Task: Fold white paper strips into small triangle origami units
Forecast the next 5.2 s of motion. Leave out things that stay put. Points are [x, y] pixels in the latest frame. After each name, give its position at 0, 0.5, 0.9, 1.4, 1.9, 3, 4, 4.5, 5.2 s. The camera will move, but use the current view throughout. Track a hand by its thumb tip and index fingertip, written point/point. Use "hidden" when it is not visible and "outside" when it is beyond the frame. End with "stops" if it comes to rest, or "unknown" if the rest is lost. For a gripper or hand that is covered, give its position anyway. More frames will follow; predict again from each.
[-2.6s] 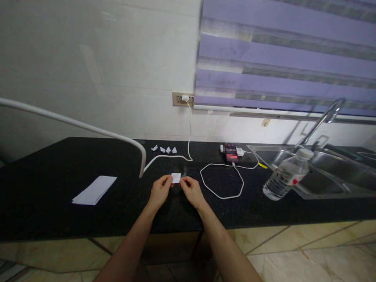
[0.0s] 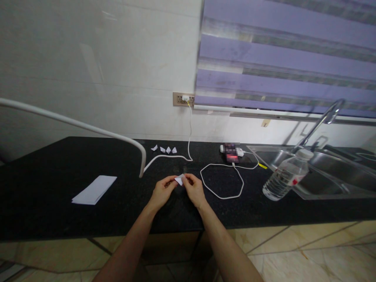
left hand: [178, 181]/[179, 177] [177, 182]/[178, 178] [177, 181]/[179, 180] [178, 184]/[179, 180] [175, 180]/[177, 177] [173, 178]/[172, 173] [172, 178]/[171, 171] [171, 177]/[170, 171] [173, 178]/[174, 173]
right hand: [184, 178]/[181, 177] [184, 178]/[182, 177] [183, 178]/[181, 178] [182, 180]/[180, 181] [184, 182]/[179, 180] [183, 183]/[178, 183] [179, 185]/[176, 183] stops

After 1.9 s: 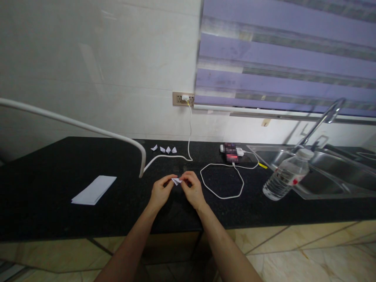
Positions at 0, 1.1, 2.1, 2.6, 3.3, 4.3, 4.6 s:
left hand: [175, 180]/[177, 177] [173, 178]/[172, 173] [172, 178]/[171, 171] [171, 177]/[170, 171] [173, 178]/[174, 173] [174, 181]/[175, 181] [175, 183]/[176, 180]

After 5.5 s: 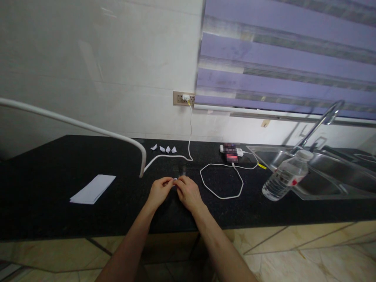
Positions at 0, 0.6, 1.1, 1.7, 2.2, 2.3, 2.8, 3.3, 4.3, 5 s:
right hand: [178, 186]/[173, 183] [181, 182]/[178, 183] [178, 188]/[171, 180] [181, 181]/[178, 181] [182, 180]/[181, 174] [182, 180]/[181, 174] [181, 180]/[180, 176] [180, 181]/[179, 178] [179, 183]/[178, 177] [181, 180]/[179, 175]

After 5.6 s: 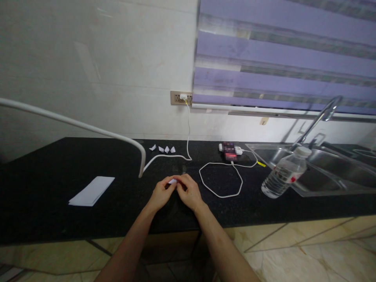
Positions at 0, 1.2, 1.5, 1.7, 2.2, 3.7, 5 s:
right hand: [180, 184]/[173, 177] [179, 183]/[176, 183] [180, 181]/[178, 178] [180, 180]/[178, 180] [182, 179]/[179, 181] [181, 179]/[177, 182] [180, 180]/[177, 186]

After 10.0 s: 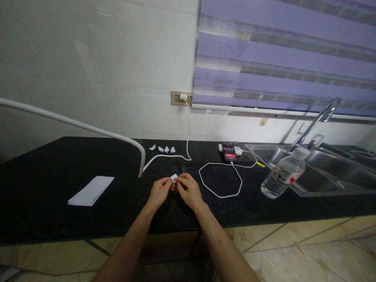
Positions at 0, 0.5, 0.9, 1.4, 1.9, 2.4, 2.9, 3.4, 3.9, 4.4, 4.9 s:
right hand: [179, 183]/[173, 180] [180, 182]/[175, 180] [181, 180]/[176, 179] [181, 179]/[181, 176] [181, 180]/[178, 180] [180, 181]/[177, 180] [180, 182]/[176, 180] [178, 183]/[174, 180] [177, 184]/[173, 181] [182, 179]/[179, 179] [180, 179]/[178, 181]

